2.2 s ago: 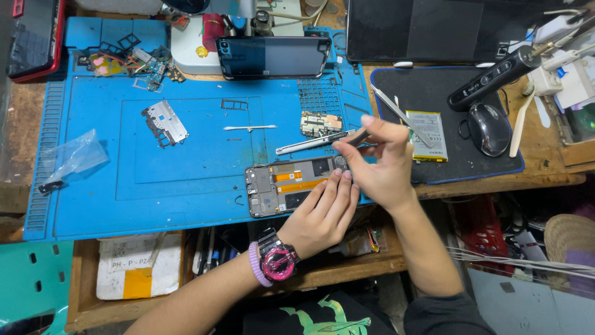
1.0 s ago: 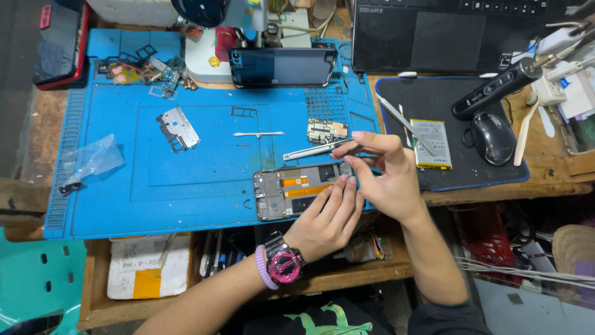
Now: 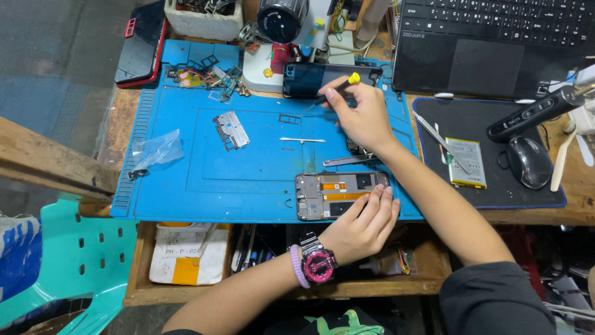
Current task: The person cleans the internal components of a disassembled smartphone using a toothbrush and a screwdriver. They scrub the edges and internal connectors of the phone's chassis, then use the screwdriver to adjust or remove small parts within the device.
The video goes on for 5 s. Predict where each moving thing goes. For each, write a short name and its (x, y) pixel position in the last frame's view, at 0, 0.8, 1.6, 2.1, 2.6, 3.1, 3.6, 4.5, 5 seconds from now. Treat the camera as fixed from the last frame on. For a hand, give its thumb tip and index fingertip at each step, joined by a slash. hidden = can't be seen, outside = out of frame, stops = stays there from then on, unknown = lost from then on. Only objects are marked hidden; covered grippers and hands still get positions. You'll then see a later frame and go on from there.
black precision screwdriver with yellow cap: (334, 91) (339, 92) (432, 178) stops
right hand: (328, 90)/(323, 94) (333, 89)/(329, 91) (434, 171)/(425, 174) (433, 170)/(424, 174) (432, 171)/(424, 174) (431, 172)/(423, 174) (438, 170)/(428, 173) (430, 171)/(423, 174) (429, 170)/(424, 172)

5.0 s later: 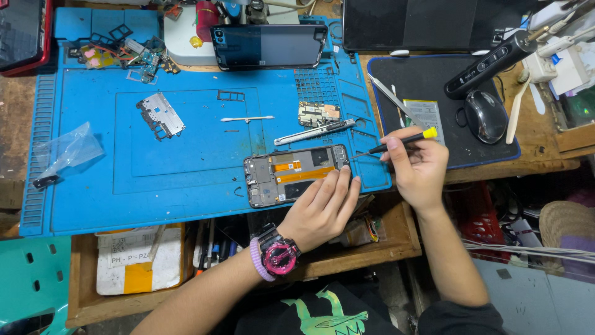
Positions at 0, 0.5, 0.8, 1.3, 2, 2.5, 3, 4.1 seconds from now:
black precision screwdriver with yellow cap: (395, 145) (392, 146) (390, 146) (390, 149) (414, 170) (415, 170) (372, 215) (385, 212)
left hand: (344, 198)/(353, 173) (345, 198)/(353, 173) (345, 198)/(353, 173) (346, 199)/(354, 174) (353, 194)/(351, 182) (339, 180)/(343, 173) (306, 202)/(311, 176) (329, 202)/(327, 193)
right hand: (390, 139)/(386, 142) (388, 139)/(384, 143) (383, 141)/(381, 144) (380, 143)/(379, 146) (412, 166)/(405, 167) (417, 165)/(408, 167) (363, 208)/(365, 205) (379, 205)/(380, 200)

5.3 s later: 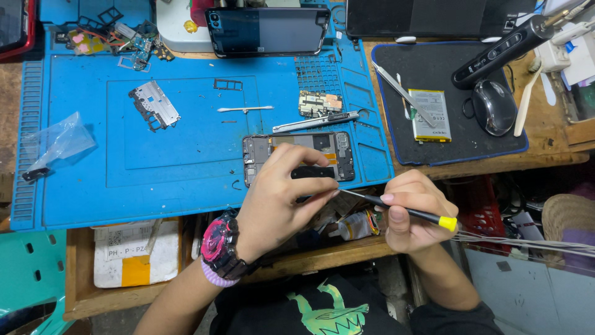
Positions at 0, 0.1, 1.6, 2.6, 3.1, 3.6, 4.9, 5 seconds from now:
black precision screwdriver with yellow cap: (397, 207) (397, 207) (385, 176) (371, 131) (369, 133) (365, 141) (357, 136) (357, 130)
left hand: (330, 198)/(333, 185) (330, 199)/(333, 185) (332, 193)/(332, 165) (335, 193)/(341, 165) stops
right hand: (391, 201)/(393, 194) (391, 201)/(393, 194) (366, 177)/(432, 154) (355, 136)/(399, 98) (353, 138)/(396, 102) (345, 143)/(389, 116) (341, 143)/(365, 115) (348, 141)/(370, 107)

